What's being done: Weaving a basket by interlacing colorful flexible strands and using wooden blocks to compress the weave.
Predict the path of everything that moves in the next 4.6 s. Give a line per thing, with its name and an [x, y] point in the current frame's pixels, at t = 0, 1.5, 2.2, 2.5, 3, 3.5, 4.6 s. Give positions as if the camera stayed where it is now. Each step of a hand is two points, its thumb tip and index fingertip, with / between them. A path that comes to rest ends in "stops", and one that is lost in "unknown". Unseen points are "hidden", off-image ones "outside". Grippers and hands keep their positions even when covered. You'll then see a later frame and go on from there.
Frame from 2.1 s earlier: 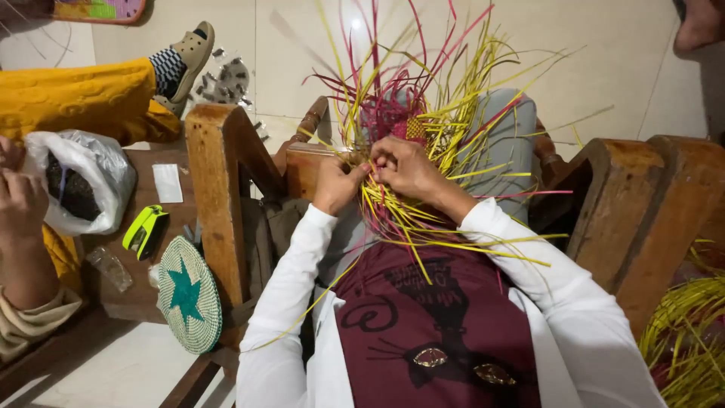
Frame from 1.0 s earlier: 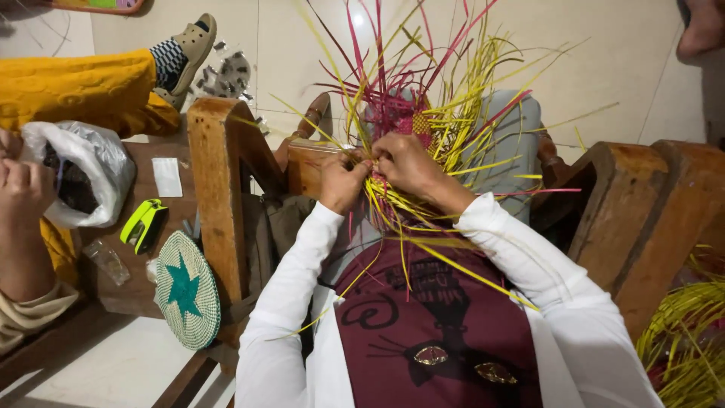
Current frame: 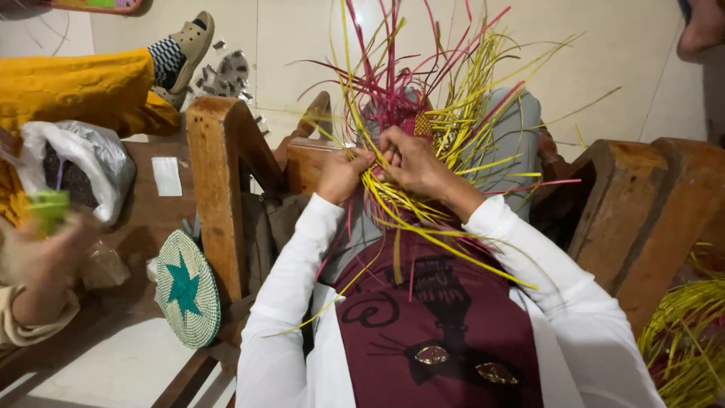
left hand: [372, 157]/[373, 157] [356, 177]/[362, 171] [362, 175]/[368, 175] [367, 172]/[370, 172] [363, 172]/[368, 167] [366, 166]/[369, 170] [370, 156]/[364, 167]
right hand: [381, 175]/[381, 153] [361, 172]/[361, 168] [365, 168]/[364, 174] [376, 161]/[378, 164] [372, 168]/[369, 167] [366, 159]/[362, 159] [377, 163]/[374, 161]

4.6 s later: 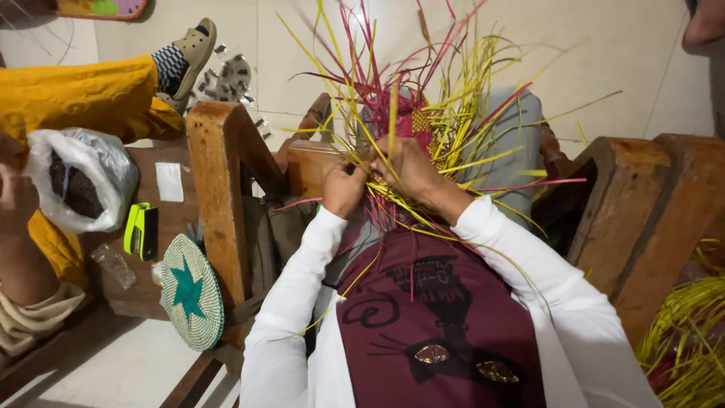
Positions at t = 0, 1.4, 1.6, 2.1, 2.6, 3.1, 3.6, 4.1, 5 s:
pink and yellow woven basket with loose strands: [403, 136] [403, 144] [403, 143] [403, 145] [403, 147] [408, 146] [412, 145] [410, 140] [419, 126]
left hand: [371, 157]/[365, 168] [373, 158]/[374, 163] [383, 150]/[376, 155] [328, 110]/[320, 119] [361, 167]/[361, 176] [362, 184]/[368, 181] [342, 194]/[344, 196] [342, 184]/[324, 168] [387, 158]/[394, 147]
right hand: [377, 164]/[374, 163] [383, 211]/[397, 190] [381, 212]/[392, 190] [386, 216]/[395, 191] [388, 221]/[398, 193] [394, 213]/[407, 195] [370, 175]/[370, 176] [385, 169]/[395, 153] [399, 149]/[392, 136]

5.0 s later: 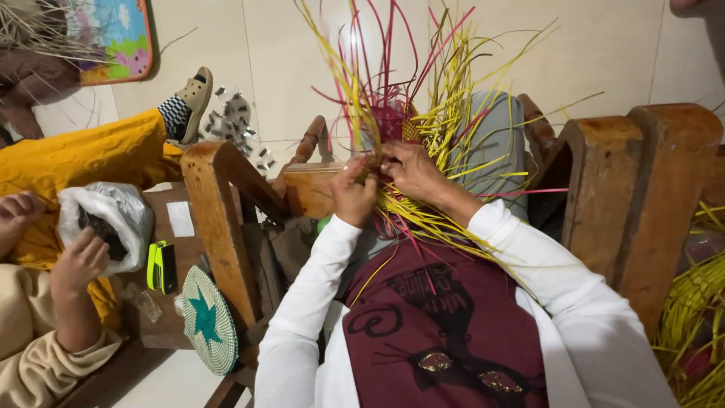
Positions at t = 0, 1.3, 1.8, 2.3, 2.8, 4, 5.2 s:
pink and yellow woven basket with loose strands: [397, 142] [384, 154] [385, 153] [386, 150] [388, 150] [390, 151] [387, 157]
left hand: [372, 176]/[376, 165] [360, 174]/[363, 173] [366, 177]/[364, 178] [359, 173]/[365, 171] [360, 171]/[364, 169] [360, 170]/[360, 173] [354, 174]/[358, 179]
right hand: [380, 166]/[371, 155] [381, 185]/[374, 171] [373, 166]/[372, 169] [362, 171]/[367, 172] [364, 169]/[368, 170] [383, 197]/[382, 200] [365, 179]/[357, 178]

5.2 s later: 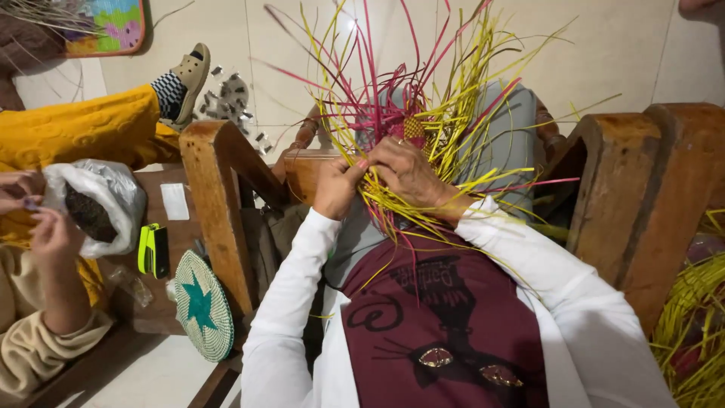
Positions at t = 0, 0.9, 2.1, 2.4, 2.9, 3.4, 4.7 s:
left hand: [361, 161]/[364, 166] [362, 167]/[363, 168] [367, 160]/[369, 161] [369, 160]/[371, 163] [343, 133]/[351, 148] [374, 148]/[374, 146] [359, 174]/[359, 178]
right hand: [373, 167]/[365, 165] [371, 162]/[366, 163] [385, 165]/[383, 170] [381, 151]/[377, 150] [398, 179]/[384, 165] [389, 184]/[382, 167] [379, 174]/[377, 164]

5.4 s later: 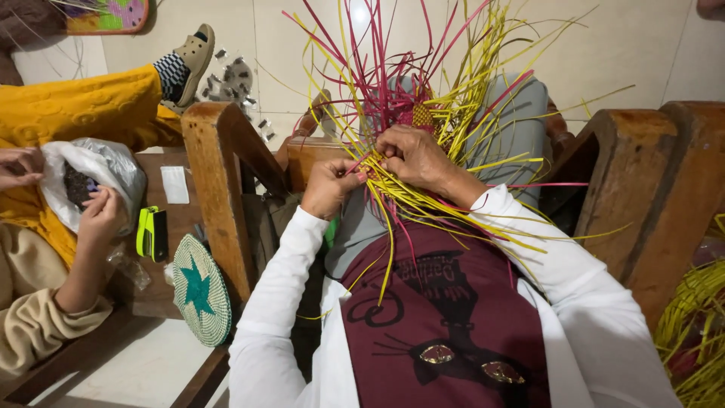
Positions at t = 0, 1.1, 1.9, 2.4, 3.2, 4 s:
left hand: [370, 178]/[365, 169] [356, 170]/[363, 167] [364, 170]/[366, 170] [360, 166]/[363, 167] [358, 174]/[362, 172] [360, 167]/[364, 162]
right hand: [385, 166]/[381, 154] [371, 178]/[363, 182] [375, 180]/[381, 180] [393, 240]/[387, 242] [380, 171]/[363, 161] [364, 156]/[362, 155]

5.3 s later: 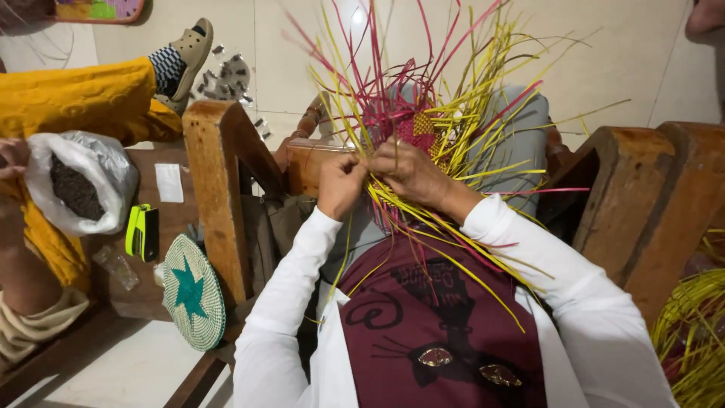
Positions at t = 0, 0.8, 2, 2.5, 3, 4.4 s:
left hand: [364, 168]/[368, 171] [372, 156]/[372, 162] [391, 154]/[381, 148] [382, 159]/[386, 150] [387, 154]/[376, 149] [373, 151]/[376, 152]
right hand: [375, 171]/[375, 173] [384, 169]/[383, 172] [390, 171]/[390, 168] [393, 154]/[386, 144] [344, 221]/[346, 223] [384, 156]/[385, 158]

